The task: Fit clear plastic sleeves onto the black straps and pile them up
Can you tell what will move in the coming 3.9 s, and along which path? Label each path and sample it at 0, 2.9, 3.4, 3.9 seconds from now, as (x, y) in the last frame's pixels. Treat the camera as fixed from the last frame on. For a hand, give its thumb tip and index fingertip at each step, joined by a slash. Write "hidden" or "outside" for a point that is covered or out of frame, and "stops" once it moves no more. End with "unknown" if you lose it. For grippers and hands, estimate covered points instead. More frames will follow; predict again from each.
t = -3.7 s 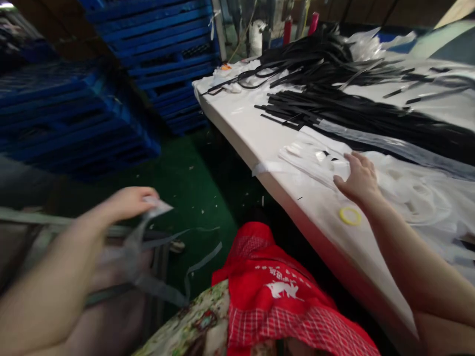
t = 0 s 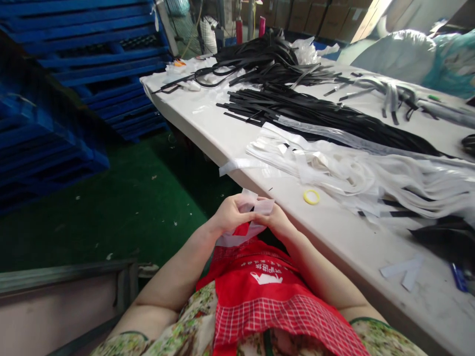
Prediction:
clear plastic sleeve: (249, 220) hidden hidden (228, 183)
black strap: hidden (307, 125) (318, 119) (283, 116)
right hand: (251, 218)/(251, 201) (300, 128)/(304, 124) (310, 122)/(315, 120) (287, 114)/(284, 110)

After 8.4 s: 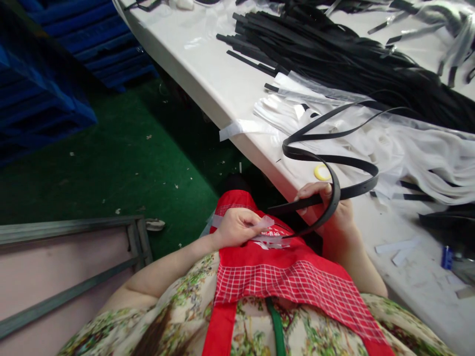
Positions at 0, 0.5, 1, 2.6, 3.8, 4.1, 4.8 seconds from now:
clear plastic sleeve: (263, 227) (263, 225) (257, 228) hidden (225, 220) (226, 211) (219, 211)
black strap: (334, 163) (315, 149) (307, 158) (287, 135) (286, 132) (266, 162) (266, 124)
right hand: (323, 188)/(302, 196) (281, 201)/(268, 213) (301, 233)/(281, 222) (266, 123)/(267, 156) (272, 124)/(270, 138) (298, 97)/(288, 114) outside

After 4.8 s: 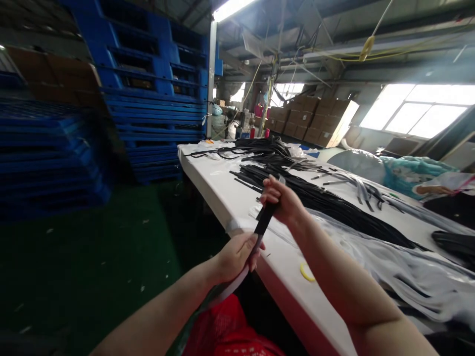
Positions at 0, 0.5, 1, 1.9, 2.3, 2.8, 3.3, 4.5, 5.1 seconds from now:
clear plastic sleeve: (229, 287) (223, 277) (224, 251) (230, 254) (228, 256) (234, 248) (243, 255) (278, 308) (327, 330)
black strap: (261, 225) (269, 204) (239, 228) (235, 245) (233, 250) (238, 248) (247, 253) (313, 283) (358, 310)
left hand: (257, 233)/(261, 248) (263, 209)/(269, 225) (269, 166)/(276, 186) (310, 114)/(304, 145) (300, 115)/(297, 146) (292, 139)/(295, 161) (296, 171)/(291, 187) (316, 284)/(304, 295) (360, 314)/(339, 323)
right hand: (267, 177)/(266, 185) (283, 133)/(277, 151) (280, 104)/(271, 127) (308, 72)/(286, 96) (314, 104)/(294, 104) (276, 193)/(274, 180) (299, 181)/(292, 189) (368, 303)/(358, 302) outside

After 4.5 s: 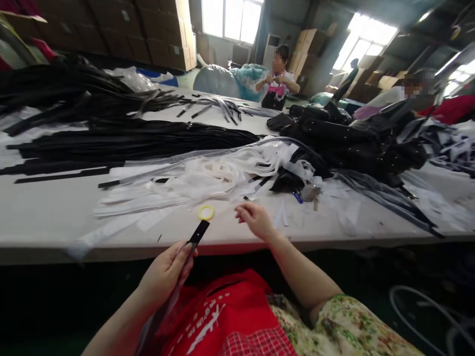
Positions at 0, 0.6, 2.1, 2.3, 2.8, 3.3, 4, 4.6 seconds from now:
clear plastic sleeve: (160, 316) (216, 267) (346, 260) (359, 270) (368, 283) (368, 285) (361, 280) (357, 270)
black strap: (194, 240) (234, 222) (350, 260) (368, 267) (379, 281) (379, 283) (373, 276) (368, 267)
blue lighter: (298, 197) (295, 196) (399, 273) (420, 296) (421, 302) (414, 301) (417, 304) (379, 317)
left hand: (193, 243)/(194, 256) (234, 227)/(228, 243) (349, 261)/(345, 263) (357, 268)/(355, 270) (364, 277)/(363, 279) (363, 279)/(364, 281) (357, 274)/(357, 275) (352, 267)/(352, 269)
right hand: (240, 209)/(237, 211) (298, 201)/(293, 200) (370, 269)/(358, 268) (397, 282)/(376, 291) (400, 289)/(383, 301) (398, 288)/(381, 301) (388, 285)/(371, 279) (363, 304)/(366, 317)

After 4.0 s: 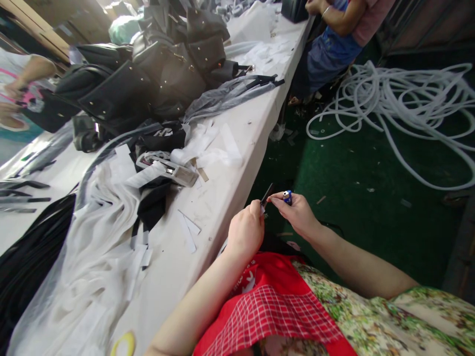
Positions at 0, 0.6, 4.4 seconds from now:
clear plastic sleeve: (263, 211) (257, 207) outside
black strap: (266, 196) (260, 194) outside
blue lighter: (287, 198) (298, 200) (193, 203)
left hand: (258, 212)/(260, 210) (251, 213)/(253, 211) outside
right hand: (272, 199)/(267, 200) (289, 200)/(296, 204) (47, 147)/(41, 147)

